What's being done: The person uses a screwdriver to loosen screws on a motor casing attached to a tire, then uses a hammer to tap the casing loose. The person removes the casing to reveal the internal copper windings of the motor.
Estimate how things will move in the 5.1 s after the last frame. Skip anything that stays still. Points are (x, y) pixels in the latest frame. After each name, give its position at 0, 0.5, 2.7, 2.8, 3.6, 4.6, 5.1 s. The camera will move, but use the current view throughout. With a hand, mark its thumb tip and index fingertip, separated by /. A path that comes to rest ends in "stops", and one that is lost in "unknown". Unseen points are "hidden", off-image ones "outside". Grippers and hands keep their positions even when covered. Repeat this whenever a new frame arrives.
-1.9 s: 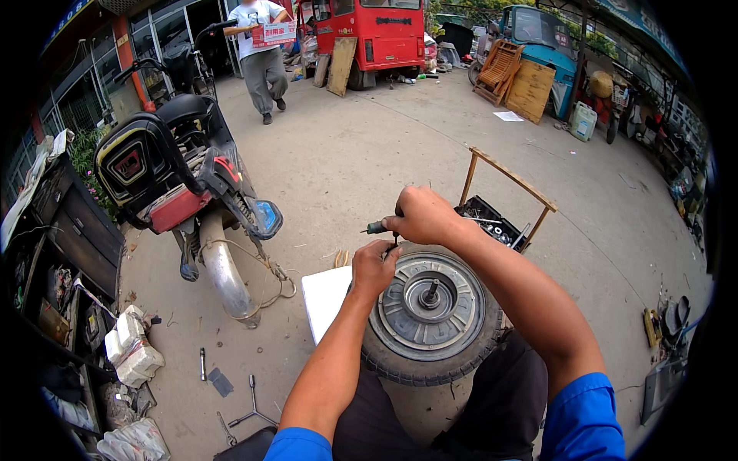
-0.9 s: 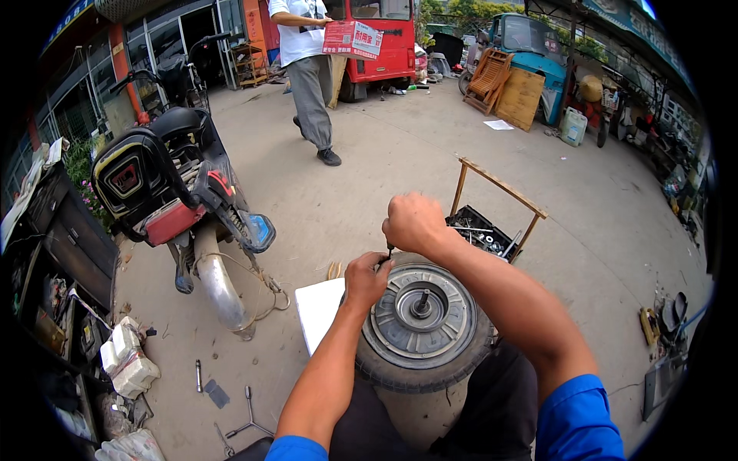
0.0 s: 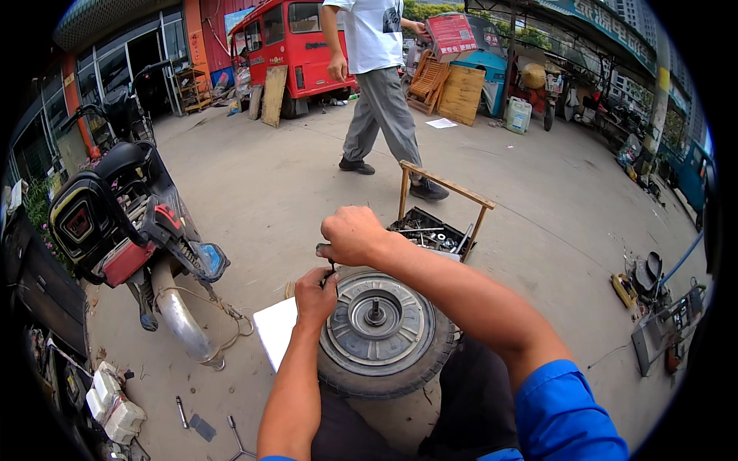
green T-handle hex screwdriver: (326, 250) (326, 265) (327, 247) (327, 247) (317, 242) (316, 247) (312, 248)
right hand: (327, 255)/(338, 241) (329, 247)/(326, 241) (326, 248)/(338, 243) (326, 249)/(338, 243) (331, 251)/(331, 246) (329, 250)/(324, 247) (329, 251)/(322, 247)

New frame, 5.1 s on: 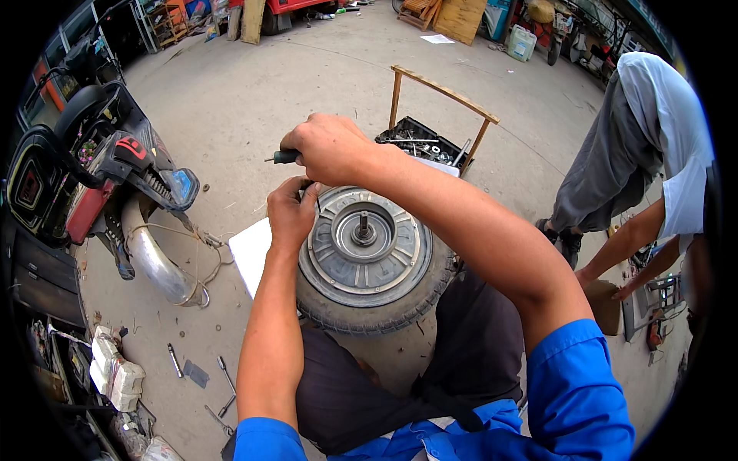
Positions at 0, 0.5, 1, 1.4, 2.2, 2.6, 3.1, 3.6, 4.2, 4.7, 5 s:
green T-handle hex screwdriver: (288, 156) (290, 158) (291, 165) (293, 166) (308, 171) (310, 161) (314, 157) (316, 150) (293, 150) (309, 153) (311, 152)
right hand: (308, 157)/(299, 154) (309, 160)/(300, 156) (310, 167)/(296, 159) (309, 172)/(297, 161) (309, 186)/(301, 164) (310, 183)/(296, 163) (315, 173)/(299, 147) (326, 138)/(323, 138) (283, 149)/(297, 151) (298, 162)/(310, 142) (317, 131)/(321, 139)

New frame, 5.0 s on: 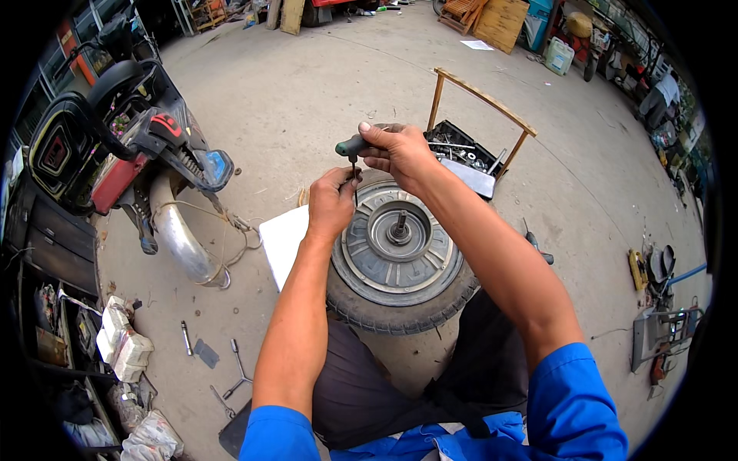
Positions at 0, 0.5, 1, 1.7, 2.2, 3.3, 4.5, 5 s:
left hand: (355, 179)/(356, 174) (355, 179)/(350, 182) (350, 179)/(349, 178) (352, 175)/(348, 175) (352, 183)/(352, 180) (358, 189)/(354, 186) (350, 207)/(354, 196) (351, 207)/(356, 195)
right hand: (361, 127)/(363, 134) (369, 158)/(364, 143) (350, 142)/(345, 149) (341, 173)/(346, 158) (339, 157)/(341, 158) (341, 159)/(341, 156) (349, 160)/(342, 163) (344, 157)/(349, 159)

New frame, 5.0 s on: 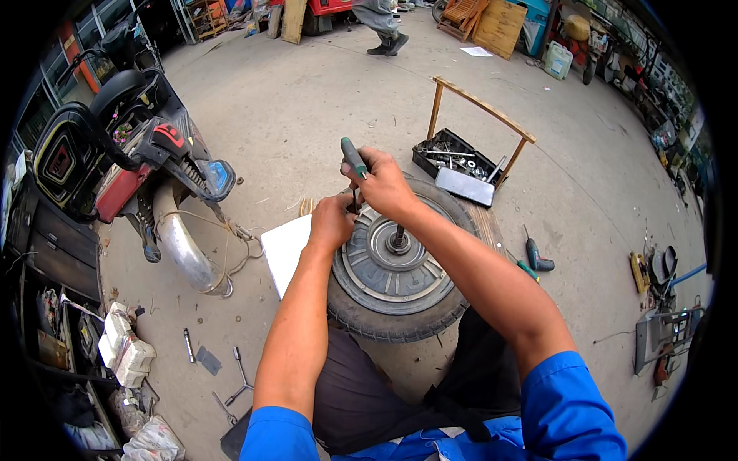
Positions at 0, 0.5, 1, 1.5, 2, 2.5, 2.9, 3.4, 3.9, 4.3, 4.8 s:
green T-handle hex screwdriver: (353, 158) (360, 160) (358, 146) (346, 152) (368, 140) (336, 180) (334, 182) (325, 198) (313, 205) (338, 200) (319, 203)
left hand: (352, 217)/(356, 204) (350, 219)/(355, 206) (352, 218)/(359, 204) (354, 217)/(361, 202) (338, 218)/(345, 208) (317, 201)/(325, 204) (314, 213)/(322, 207) (337, 237)/(340, 234) (340, 230)/(340, 232) (346, 230)/(340, 234) (347, 230)/(327, 236)
right hand: (343, 168)/(348, 170) (348, 170)/(346, 172) (357, 144)/(345, 161) (357, 140)/(340, 170) (376, 123)/(359, 159) (339, 176)/(339, 207) (339, 180)/(339, 210) (327, 199)/(335, 219) (318, 186)/(318, 195) (348, 170)/(341, 189) (475, 192)/(480, 174)

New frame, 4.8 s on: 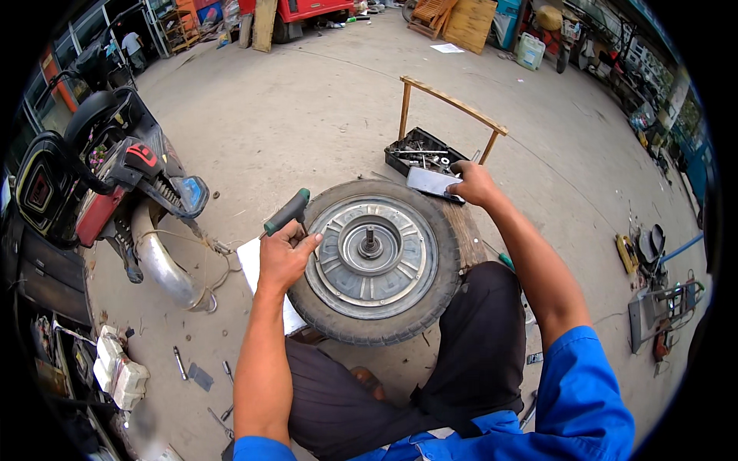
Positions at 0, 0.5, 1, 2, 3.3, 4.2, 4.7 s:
green T-handle hex screwdriver: (288, 213) (295, 220) (279, 219) (299, 209) (289, 195) (304, 197) (292, 202)
smartphone: (435, 184) (427, 184) (464, 178) (527, 302) hidden (530, 310) (530, 310)
left hand: (318, 238)/(299, 245) (321, 239)/(299, 250) (310, 236)/(289, 247) (318, 236)/(303, 242) (312, 234)/(312, 235) (317, 233)/(305, 244) (317, 239)/(313, 239)
right hand: (448, 189)/(451, 171) (446, 210)/(449, 178) (476, 195)/(478, 201) (518, 322)/(535, 316) (273, 218)/(282, 179) (303, 208)/(293, 205) (298, 205)/(289, 209)

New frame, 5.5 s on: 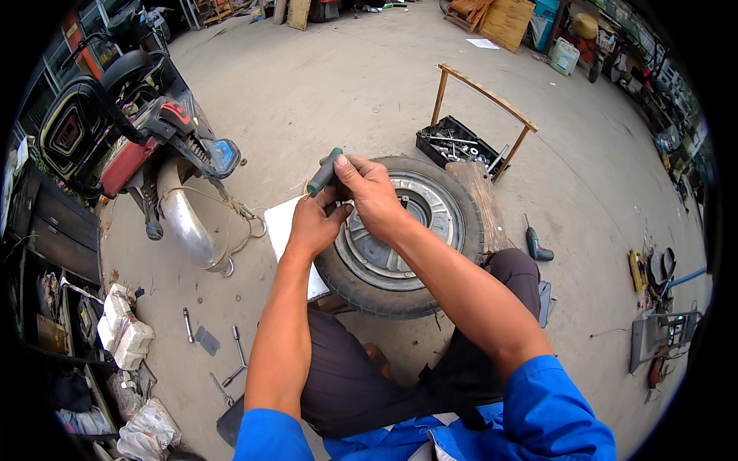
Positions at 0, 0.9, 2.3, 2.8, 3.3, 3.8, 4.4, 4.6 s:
green T-handle hex screwdriver: (325, 173) (345, 161) (349, 166) (367, 152) (405, 169) (406, 175) (402, 177) (393, 183)
left hand: (348, 206)/(346, 199) (347, 206)/(347, 201) (345, 230)/(344, 224) (345, 225)/(338, 220) (333, 196)/(332, 204) (323, 199)/(326, 194) (336, 229)/(339, 228) (349, 247)/(347, 243)
right hand: (336, 158)/(323, 173) (343, 161)/(325, 175) (361, 152)/(339, 175) (382, 139)/(358, 164) (423, 152)/(383, 184) (424, 160)/(384, 190) (417, 163)/(388, 190) (408, 169)/(380, 195)

